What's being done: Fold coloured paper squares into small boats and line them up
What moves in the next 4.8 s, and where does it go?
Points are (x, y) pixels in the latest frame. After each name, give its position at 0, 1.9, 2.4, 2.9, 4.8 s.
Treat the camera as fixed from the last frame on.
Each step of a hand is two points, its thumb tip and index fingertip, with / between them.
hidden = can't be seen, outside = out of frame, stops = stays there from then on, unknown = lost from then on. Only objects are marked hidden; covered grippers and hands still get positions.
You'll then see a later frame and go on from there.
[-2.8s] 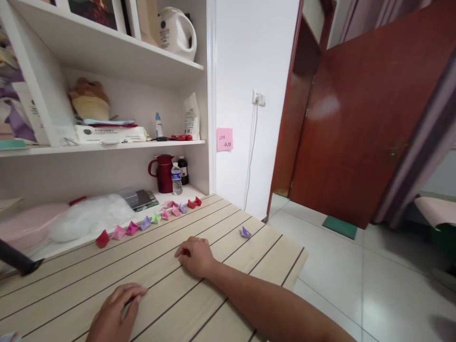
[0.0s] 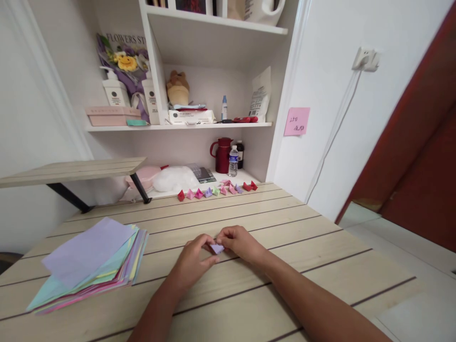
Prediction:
purple paper boat: (217, 248) outside outside hidden hidden
right hand: (218, 243)/(219, 246) outside outside (452, 337)/(439, 334) (209, 177)/(211, 180)

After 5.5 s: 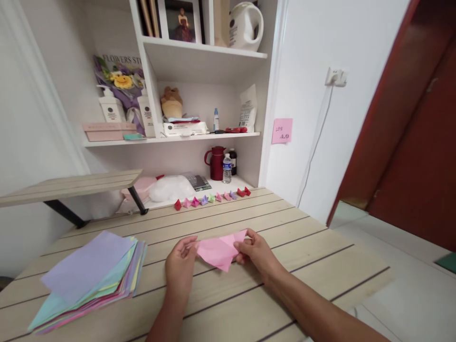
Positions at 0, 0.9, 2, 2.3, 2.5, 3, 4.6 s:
pink paper square: (221, 250) (226, 246) (226, 247) (227, 244) (223, 242) (217, 247) outside
left hand: (200, 243)/(197, 239) (219, 262)/(218, 250) (220, 255)/(226, 253) (224, 261)/(230, 259) (211, 243)/(213, 244) (197, 239)/(200, 241) outside
right hand: (233, 240)/(241, 242) (235, 241)/(237, 239) (236, 232)/(231, 236) (220, 268)/(223, 226) (230, 245)/(230, 230) (234, 238)/(241, 250) outside/(261, 335)

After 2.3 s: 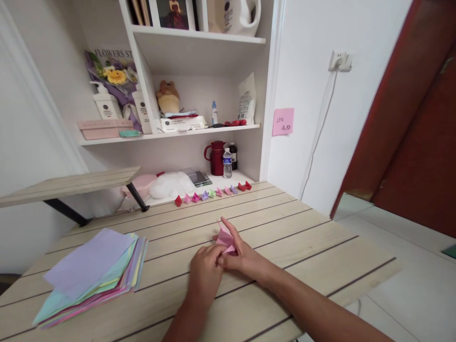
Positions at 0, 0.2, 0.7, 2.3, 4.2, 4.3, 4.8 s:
pink paper square: (226, 239) (223, 238) (216, 243) outside (228, 325) (227, 319) (221, 316)
left hand: (224, 256)/(229, 254) (210, 239)/(213, 239) (196, 235)/(200, 237) outside outside/(235, 339) outside/(234, 333) outside/(234, 332)
right hand: (219, 263)/(223, 221) (229, 240)/(230, 225) (234, 233)/(241, 245) outside/(262, 329) (260, 328)/(257, 336) (253, 313)/(257, 322) (237, 290)/(244, 291)

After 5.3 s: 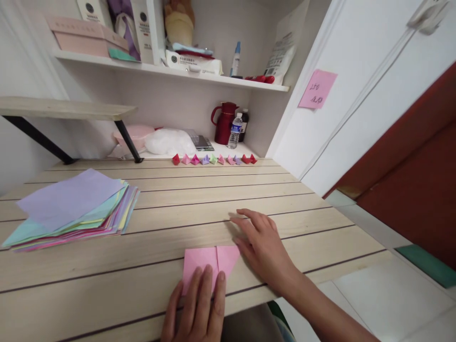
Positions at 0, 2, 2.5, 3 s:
pink paper square: (209, 266) (257, 301) (231, 289) (222, 285)
right hand: (242, 240)/(231, 225) (246, 255)/(250, 260) (203, 270)/(204, 275) (251, 326)/(225, 280)

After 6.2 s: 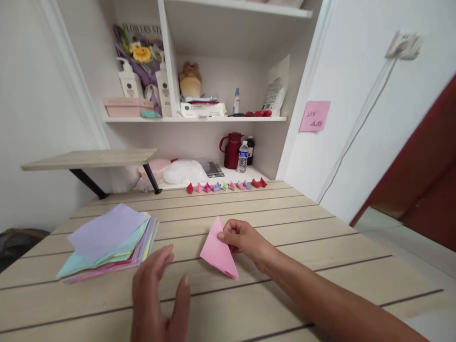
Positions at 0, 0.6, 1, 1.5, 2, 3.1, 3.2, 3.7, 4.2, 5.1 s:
pink paper square: (218, 251) (226, 232) (224, 234) (211, 225) (219, 232) (226, 229) (225, 228) (231, 235) (231, 257) (243, 267)
left hand: (183, 271)/(171, 245) (212, 222)/(214, 226) (217, 229)/(216, 232) (211, 225)/(212, 232) (217, 227)/(225, 223) (220, 225)/(225, 229) (219, 224)/(223, 231) (224, 226)/(224, 245) (211, 236)/(210, 240) (228, 289)/(237, 268)
right hand: (216, 237)/(229, 240) (230, 215)/(236, 224) (228, 216)/(234, 228) (230, 221)/(226, 206) (226, 238)/(224, 201) (224, 231)/(221, 217) (225, 228)/(225, 220) (224, 233)/(226, 226) (230, 247)/(232, 242) (251, 261)/(251, 257)

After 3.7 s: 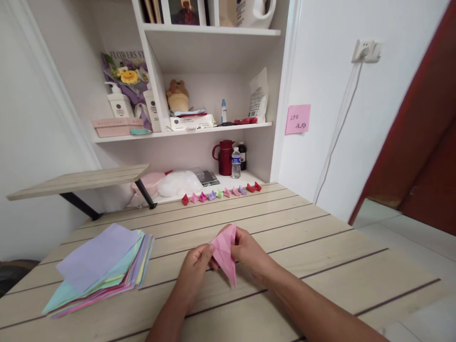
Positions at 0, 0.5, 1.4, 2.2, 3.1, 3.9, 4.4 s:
pink paper square: (225, 252) (228, 275) (242, 285) (246, 300) outside outside outside
left hand: (217, 243)/(219, 263) (206, 255)/(206, 259) (227, 312)/(235, 287) (226, 315)/(238, 295) outside outside/(237, 329) outside/(233, 326)
right hand: (217, 250)/(219, 242) (226, 264)/(228, 259) (249, 277)/(249, 273) (257, 286)/(241, 282) outside/(252, 337) outside/(256, 337) (255, 332)/(256, 325)

